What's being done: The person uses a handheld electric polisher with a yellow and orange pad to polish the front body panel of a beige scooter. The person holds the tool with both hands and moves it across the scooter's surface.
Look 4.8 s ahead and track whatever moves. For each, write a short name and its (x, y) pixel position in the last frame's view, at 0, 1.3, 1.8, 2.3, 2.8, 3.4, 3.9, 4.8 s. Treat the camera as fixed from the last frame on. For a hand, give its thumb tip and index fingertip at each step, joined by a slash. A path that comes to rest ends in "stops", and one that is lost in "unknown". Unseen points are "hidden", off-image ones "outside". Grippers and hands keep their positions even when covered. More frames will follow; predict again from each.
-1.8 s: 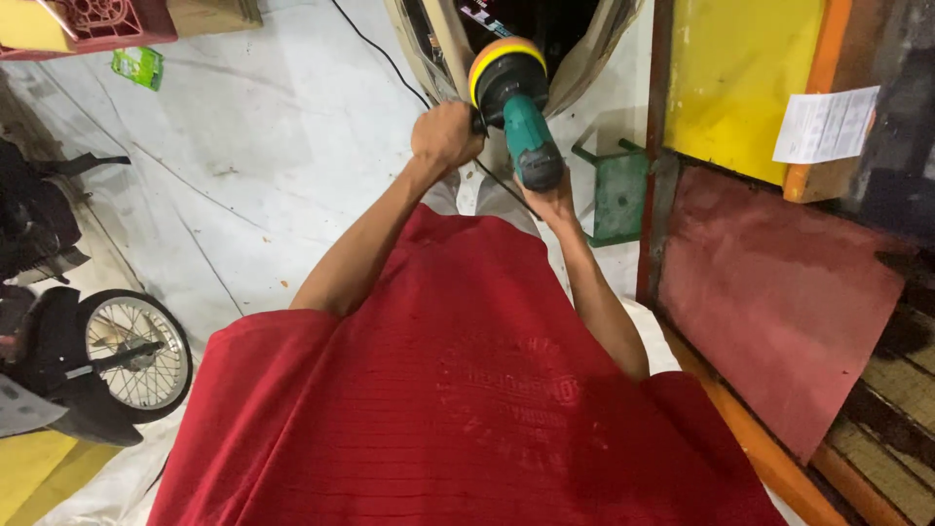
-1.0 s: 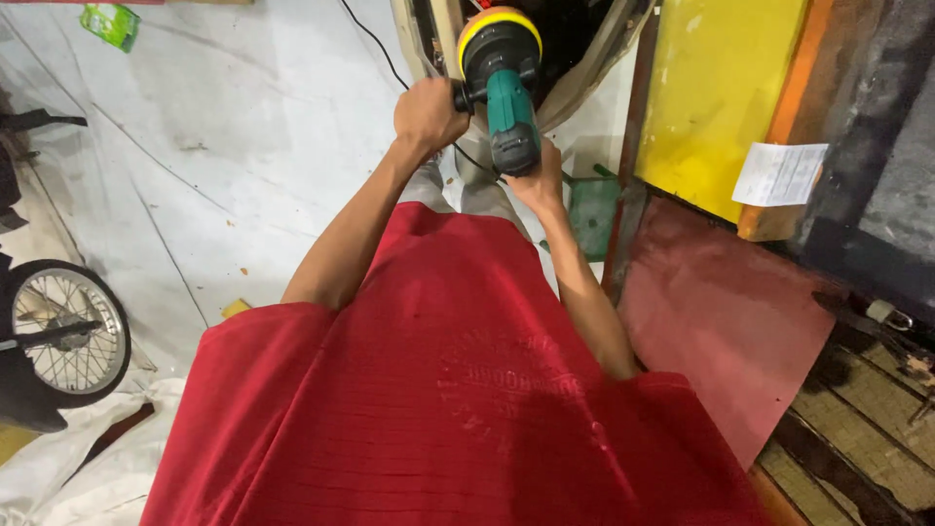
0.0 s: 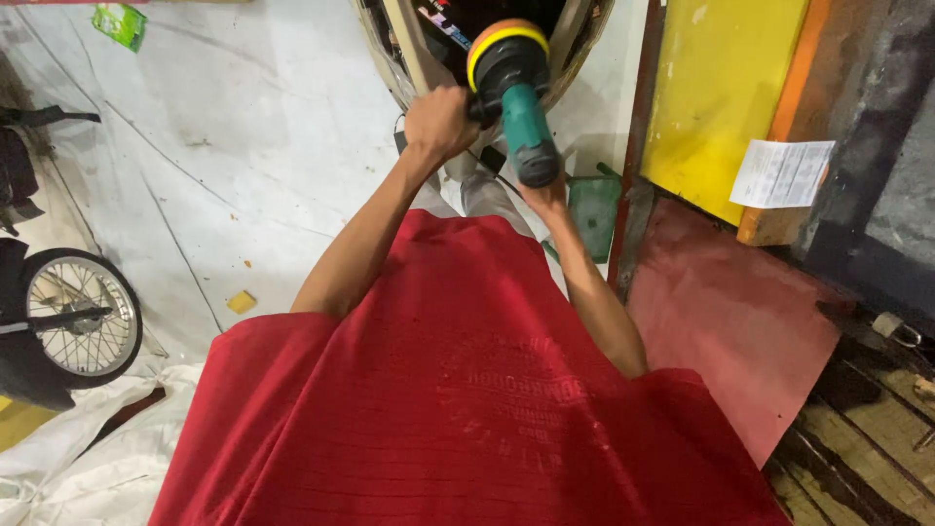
teal electric polisher with yellow and orange pad: (520, 102) (504, 149) (509, 94) (489, 83) (499, 149) (509, 146) (557, 117) (472, 215)
left hand: (475, 117)/(462, 116) (470, 177)/(463, 177) (459, 112)/(453, 104) (443, 104)/(440, 96) (459, 163)/(448, 157) (474, 161)/(461, 155) (504, 128)/(491, 119) (448, 228)/(439, 223)
right hand: (514, 166)/(522, 160) (502, 198)/(509, 199) (502, 149)/(515, 144) (479, 149)/(492, 128) (492, 193)/(501, 179) (507, 195)/(514, 193) (537, 178)/(544, 173) (477, 263)/(492, 234)

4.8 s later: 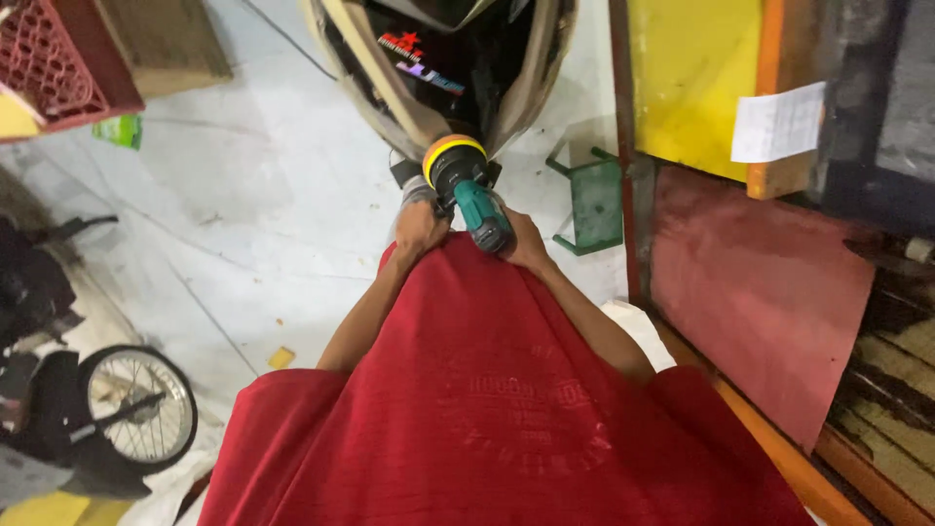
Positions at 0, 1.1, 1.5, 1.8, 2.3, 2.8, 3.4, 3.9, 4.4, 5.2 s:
teal electric polisher with yellow and orange pad: (467, 193) (515, 117) (465, 172) (440, 143) (443, 112) (453, 181) (491, 110) (585, 45) (615, 9) (601, 39)
left hand: (449, 212)/(439, 210) (471, 126)/(458, 122) (439, 194)/(426, 190) (413, 167)/(406, 160) (412, 135)/(403, 131) (424, 201)/(419, 196) (445, 133)/(438, 127) (538, 51)/(529, 44) (570, 3)/outside (557, 44)/(550, 26)
right hand: (481, 237)/(491, 206) (508, 176)/(536, 158) (471, 213)/(478, 199) (447, 194)/(457, 167) (443, 172)/(459, 146) (454, 228)/(466, 201) (492, 167)/(503, 163) (565, 106)/(568, 115) (587, 63)/(595, 66) (580, 92)/(584, 94)

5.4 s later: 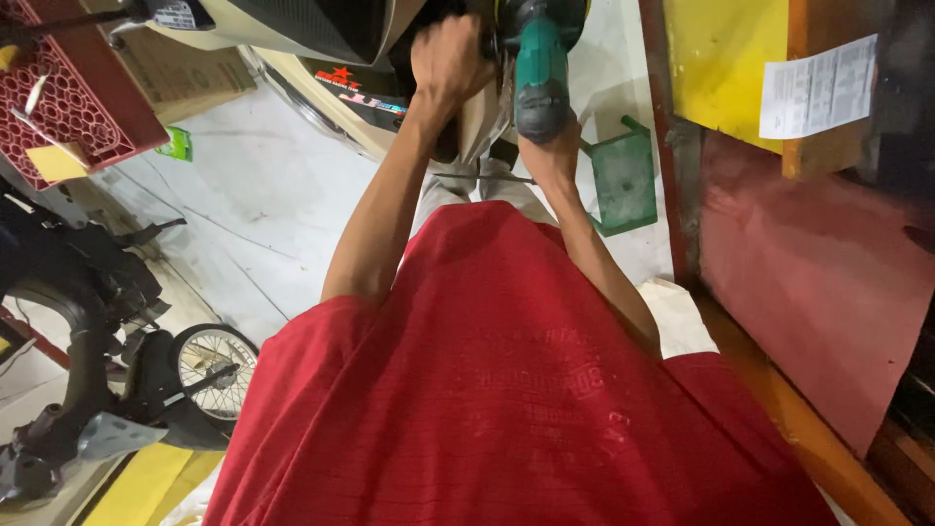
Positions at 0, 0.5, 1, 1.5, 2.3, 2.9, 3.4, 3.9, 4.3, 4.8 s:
teal electric polisher with yellow and orange pad: (541, 56) (549, 74) (535, 117) (564, 60) (509, 172) (445, 189) (482, 219) (462, 191) (499, 149) (496, 82)
left hand: (481, 61)/(474, 41) (499, 88)/(482, 66) (487, 131)/(479, 113) (504, 52)/(496, 33) (457, 183)/(441, 140) (431, 205)/(429, 209) (290, 147)/(298, 144) unknown
right hand: (526, 116)/(535, 112) (532, 134)/(550, 126) (525, 169)/(536, 165) (536, 112)/(554, 97) (506, 223)/(512, 222) (439, 245)/(434, 223) (458, 271)/(453, 236) (436, 234)/(428, 202) (465, 199)/(470, 179) (477, 140)/(480, 121)

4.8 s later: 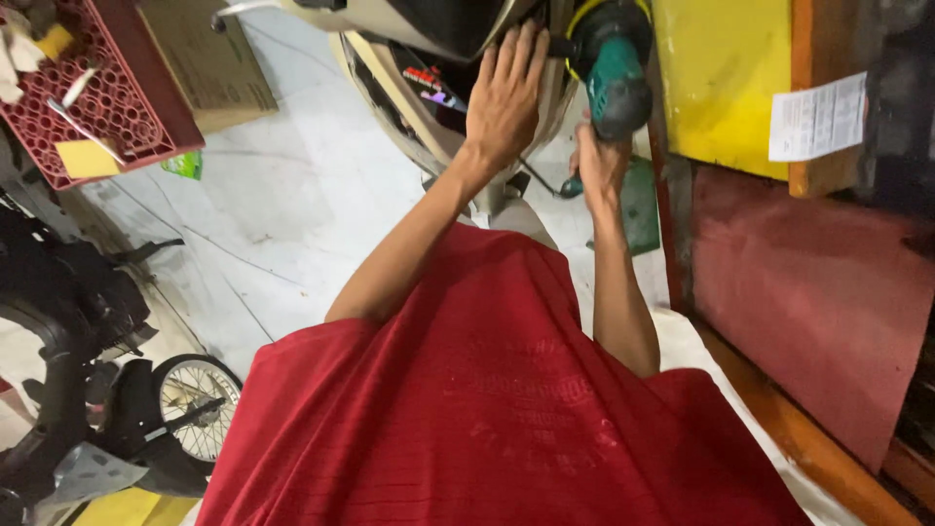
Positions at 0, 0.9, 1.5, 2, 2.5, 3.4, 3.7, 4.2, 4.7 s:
teal electric polisher with yellow and orange pad: (614, 67) (635, 63) (623, 57) (606, 57) (596, 46) (603, 53) (584, 69) (574, 78) (590, 67)
left hand: (532, 87)/(539, 28) (682, 89)/(695, 51) (760, 54)/(717, 60) (745, 38)/(705, 47) (733, 31)/(694, 38) (722, 51)/(680, 55) (695, 60)/(652, 68) (692, 62)/(650, 70) (712, 42)/(672, 51)
right hand: (581, 123)/(580, 110) (611, 107)/(576, 95) (589, 114)/(559, 119) (595, 110)/(570, 113) (571, 103)/(547, 119) (577, 102)/(546, 107) (580, 107)/(548, 104) (566, 126)/(540, 111) (561, 131)/(534, 127)

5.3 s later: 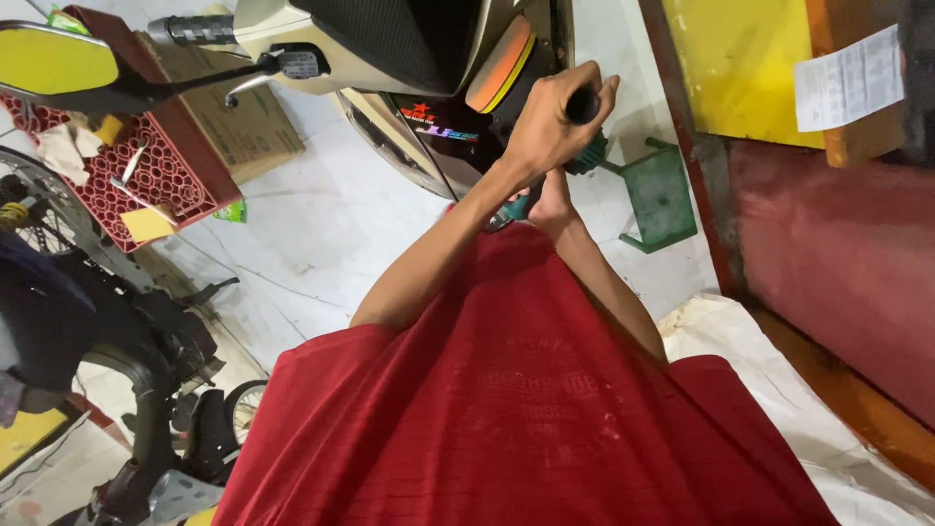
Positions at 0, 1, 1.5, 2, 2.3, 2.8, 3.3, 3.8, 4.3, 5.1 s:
teal electric polisher with yellow and orange pad: (539, 105) (539, 106) (549, 96) (543, 93) (553, 81) (522, 128) (553, 83) (558, 83) (614, 62) (631, 59)
left hand: (620, 90)/(590, 100) (619, 82)/(590, 96) (632, 79)/(601, 94) (637, 85)/(611, 94) (658, 75)/(626, 82) (608, 111)/(579, 121) (648, 92)/(629, 86) (652, 87)/(633, 81) (733, 54)/(703, 61) (753, 36)/(718, 52)
right hand: (545, 142)/(517, 165) (547, 140)/(519, 162) (561, 138)/(534, 127) (559, 139)/(530, 139) (561, 148)/(546, 139) (536, 191)/(516, 142) (558, 126)/(538, 144) (564, 125)/(540, 136) (594, 111)/(577, 125) (619, 112)/(599, 120)

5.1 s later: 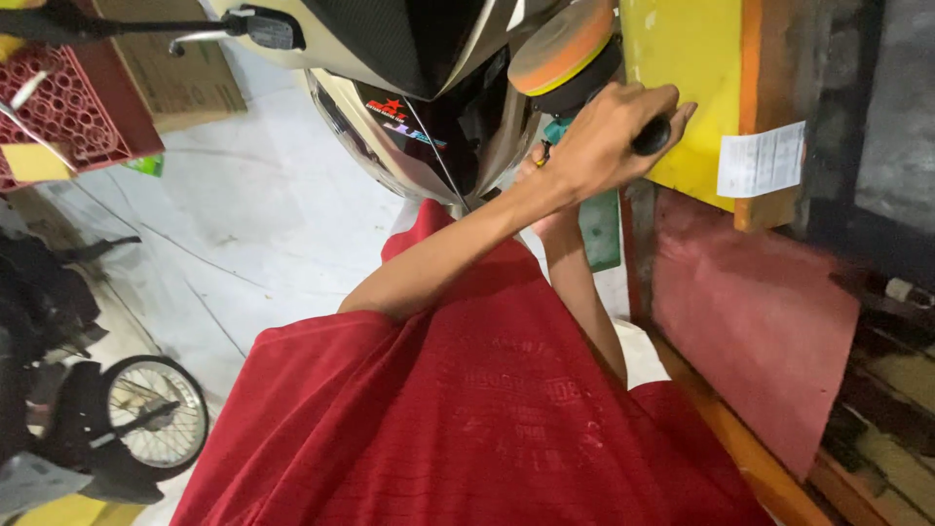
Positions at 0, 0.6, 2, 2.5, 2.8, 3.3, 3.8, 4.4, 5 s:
teal electric polisher with yellow and orange pad: (587, 105) (578, 91) (511, 70) (522, 69) (513, 80) (523, 86) (547, 82) (543, 77) (536, 72)
left hand: (690, 114)/(660, 120) (666, 97)/(642, 104) (538, 22)/(528, 57) (539, 28)/(528, 62) (533, 34)/(518, 68) (533, 35)/(516, 69) (556, 31)/(536, 67) (555, 40)/(540, 73) (543, 30)/(527, 60)
right hand: (568, 149)/(550, 153) (566, 145)/(545, 154) (526, 132)/(506, 138) (538, 138)/(519, 131) (523, 143)/(509, 138) (543, 153)/(526, 139) (558, 150)/(544, 136) (561, 146)/(542, 131) (558, 140)/(538, 123)

